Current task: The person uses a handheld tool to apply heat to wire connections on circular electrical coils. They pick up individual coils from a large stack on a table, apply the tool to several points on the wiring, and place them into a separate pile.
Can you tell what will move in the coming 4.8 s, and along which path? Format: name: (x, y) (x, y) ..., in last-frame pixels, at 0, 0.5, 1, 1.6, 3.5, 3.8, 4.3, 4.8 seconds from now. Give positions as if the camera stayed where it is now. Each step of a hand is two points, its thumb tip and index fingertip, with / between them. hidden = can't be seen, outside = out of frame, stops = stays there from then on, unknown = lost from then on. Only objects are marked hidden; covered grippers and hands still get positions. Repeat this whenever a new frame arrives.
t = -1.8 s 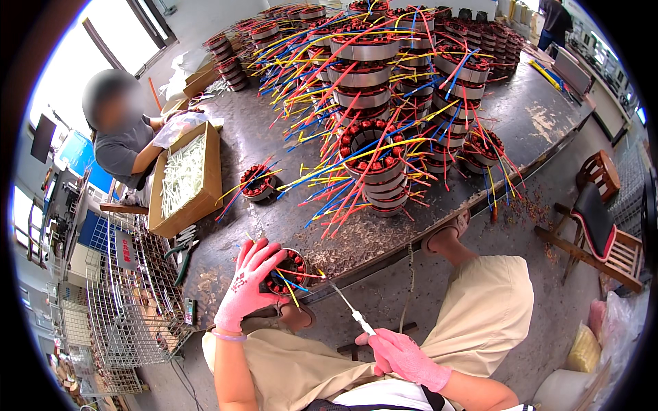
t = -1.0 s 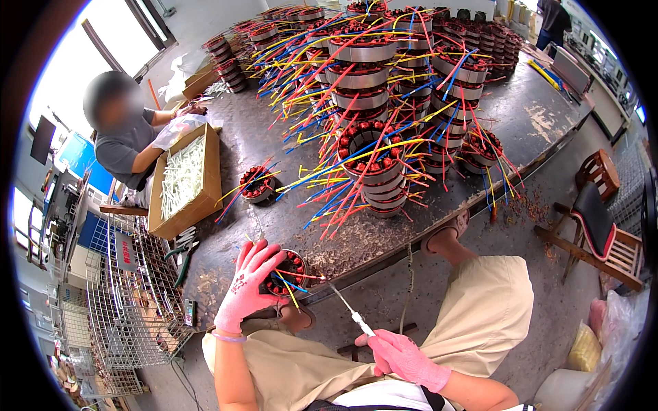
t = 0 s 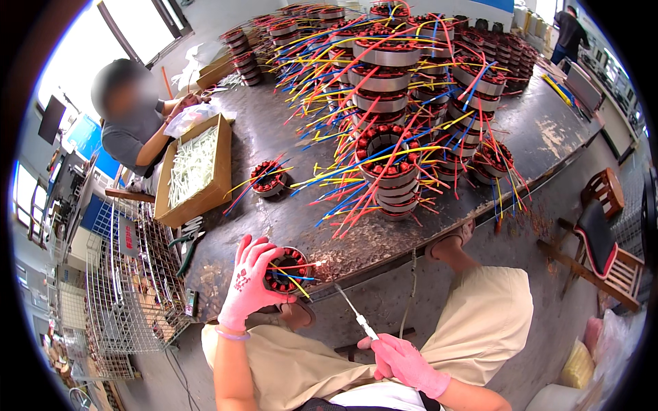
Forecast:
handheld gas torch with thin metal nozzle: (365, 325) (361, 325) (360, 323) (360, 324) (358, 323) (358, 323) (406, 320) (508, 297)
circular stator coil with colored leads: (285, 270) (288, 271) (287, 271) (286, 271) hidden (285, 270) (287, 276) (271, 281)
right hand: (376, 344)/(360, 347) (370, 343)/(358, 347) (370, 341)/(356, 346) (369, 341)/(357, 346) (369, 341)/(354, 346) (369, 342)/(354, 347) (416, 342)/(398, 343) (512, 318)/(500, 337)

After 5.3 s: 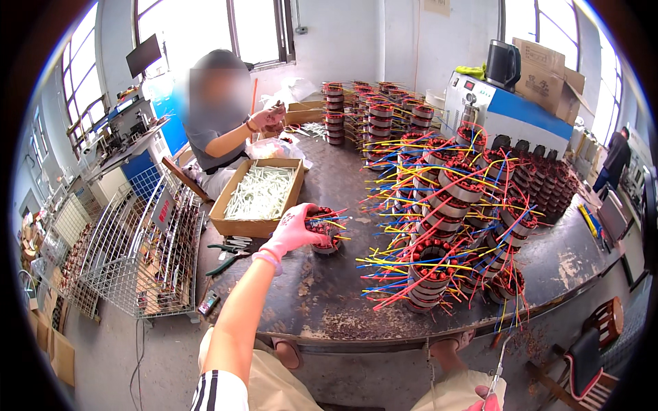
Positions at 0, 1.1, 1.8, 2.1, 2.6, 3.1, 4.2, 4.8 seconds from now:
handheld gas torch with thin metal nozzle: (497, 376) (497, 379) (481, 380) (476, 383) (479, 389) (375, 383) (353, 384) (353, 383)
circular stator coil with colored leads: (432, 262) (432, 262) (432, 262) (432, 270) (427, 286) (306, 308) stops
left hand: (326, 242)/(317, 211) (333, 242)/(323, 218) (437, 293)/(433, 234) (439, 291)/(428, 229) (418, 321)/(424, 246) (313, 332)/(312, 283) (307, 330)/(310, 284) (302, 330)/(308, 285)
right hand: (493, 396)/(476, 399) (492, 399)/(476, 409) (478, 401)/outside (469, 406)/(457, 400) (474, 407)/outside (380, 399)/(366, 396) (357, 400)/(345, 398) (356, 399)/(344, 398)

